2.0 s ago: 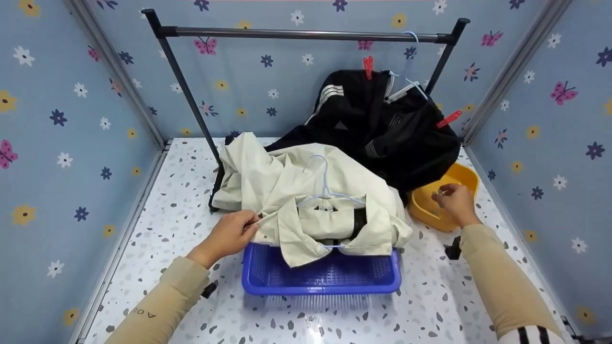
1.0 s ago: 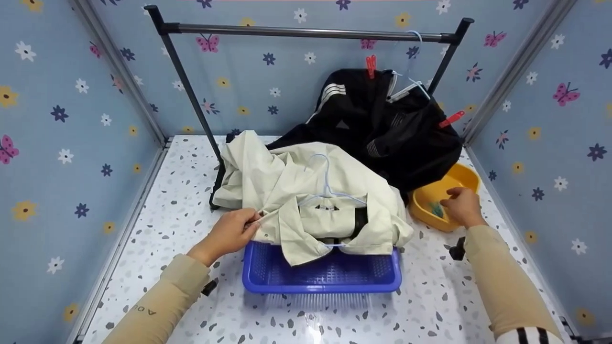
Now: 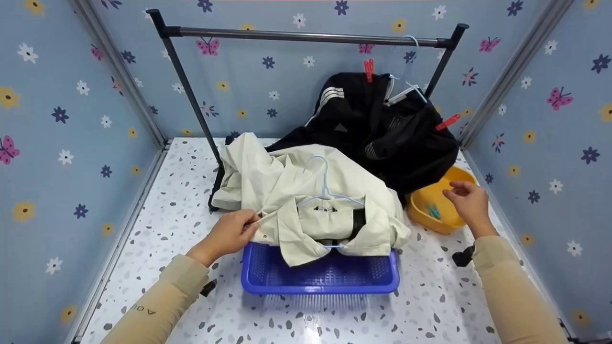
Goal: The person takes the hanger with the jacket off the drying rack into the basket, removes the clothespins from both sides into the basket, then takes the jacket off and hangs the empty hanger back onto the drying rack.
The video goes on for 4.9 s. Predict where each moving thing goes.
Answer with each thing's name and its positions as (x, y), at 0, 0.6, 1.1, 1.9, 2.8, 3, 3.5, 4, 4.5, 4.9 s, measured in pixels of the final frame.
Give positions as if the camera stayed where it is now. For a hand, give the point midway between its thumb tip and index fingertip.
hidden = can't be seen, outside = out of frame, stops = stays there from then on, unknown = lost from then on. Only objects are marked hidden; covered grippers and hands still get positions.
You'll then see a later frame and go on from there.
light blue wire hanger: (325, 194) (325, 194) (325, 194) (325, 194) (325, 194) (325, 194) (326, 194) (324, 195) (331, 192) (342, 185)
left hand: (251, 222) (251, 221) (251, 222) (252, 221) (251, 222) (252, 221) (255, 215) (283, 208) (275, 203) (271, 196)
right hand: (438, 184) (432, 180) (414, 177) (380, 179) (334, 182) (327, 184) (314, 183) (315, 189) (326, 180) (337, 173)

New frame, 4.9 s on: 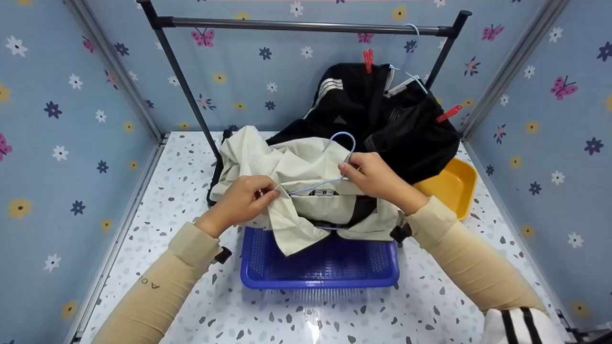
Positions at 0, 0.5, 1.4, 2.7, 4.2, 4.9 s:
light blue wire hanger: (341, 179) (356, 168) (361, 167) (353, 166) (308, 173) (265, 156)
left hand: (270, 191) (259, 183) (254, 190) (265, 195) (228, 177) (188, 166)
right hand: (337, 167) (349, 154) (356, 152) (348, 153) (322, 165) (317, 176)

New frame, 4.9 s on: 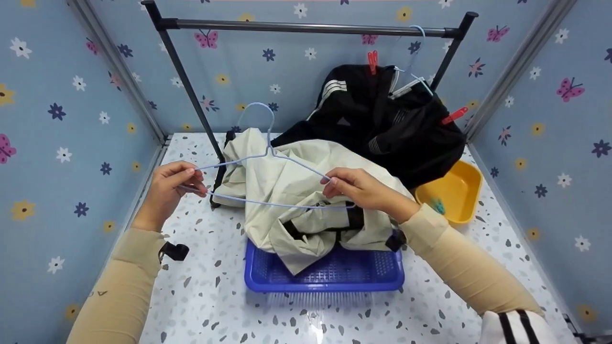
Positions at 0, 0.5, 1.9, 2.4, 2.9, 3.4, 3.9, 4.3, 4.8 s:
light blue wire hanger: (270, 159) (280, 145) (288, 59) (267, 67) (233, 74) (216, 74) (216, 72) (220, 78) (220, 78)
left hand: (192, 169) (202, 160) (272, 232) stops
right hand: (321, 179) (332, 165) (320, 97) (299, 101) (268, 104) (247, 105) (251, 113) (272, 117) (303, 129)

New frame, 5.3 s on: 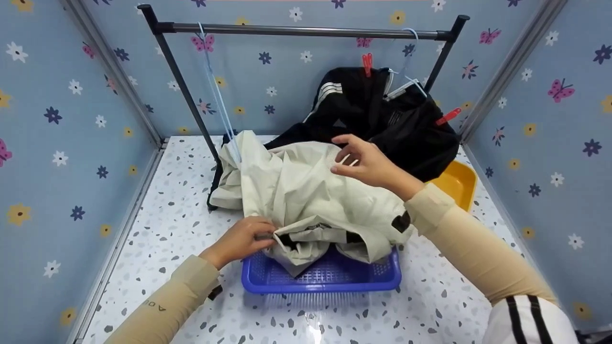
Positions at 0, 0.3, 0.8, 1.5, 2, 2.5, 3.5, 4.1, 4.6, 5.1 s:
cream jacket: (308, 197) (308, 197) (308, 196) (309, 196) (311, 196) (313, 202) (317, 207) (317, 208) (317, 208) (316, 203)
left hand: (270, 234) (271, 234) (274, 234) (274, 232) (280, 238) (286, 262) (251, 171) (253, 180) (252, 187) (245, 186)
right hand: (325, 152) (335, 171) (346, 198) (355, 235) (349, 239) (343, 268) (376, 178) (381, 177) (379, 176) (377, 157)

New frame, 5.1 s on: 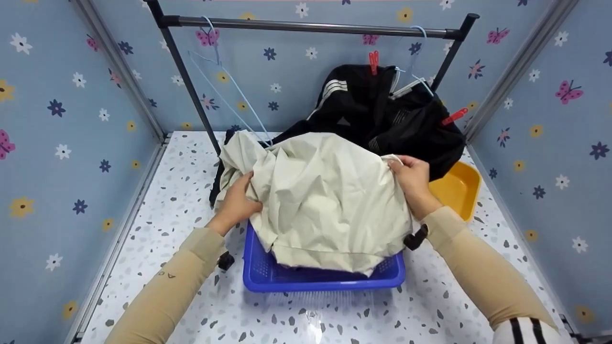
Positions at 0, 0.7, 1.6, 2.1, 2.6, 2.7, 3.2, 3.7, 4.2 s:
cream jacket: (319, 201) (321, 192) (308, 208) (302, 210) (301, 211) (301, 211) (305, 210) stops
left hand: (248, 183) (256, 182) (253, 189) (259, 183) (256, 189) (256, 189) (255, 192) (255, 192) (254, 197)
right hand: (382, 156) (382, 138) (342, 199) (323, 238) (317, 254) (318, 250) (340, 172) (332, 171) (338, 164)

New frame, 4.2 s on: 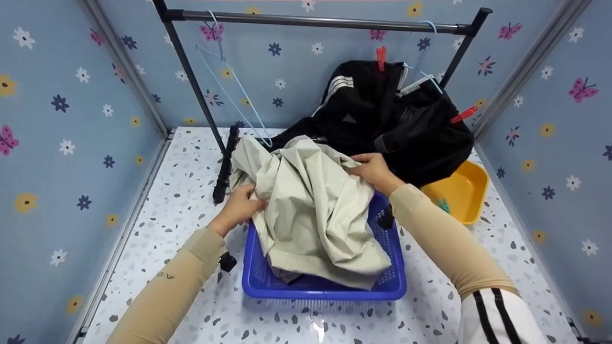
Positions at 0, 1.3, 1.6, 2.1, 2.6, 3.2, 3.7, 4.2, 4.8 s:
blue plastic basket: (323, 252) (326, 235) stops
right hand: (343, 162) (325, 217) (316, 238) (311, 241) (326, 155) (339, 147) (341, 150) (337, 146) (351, 129)

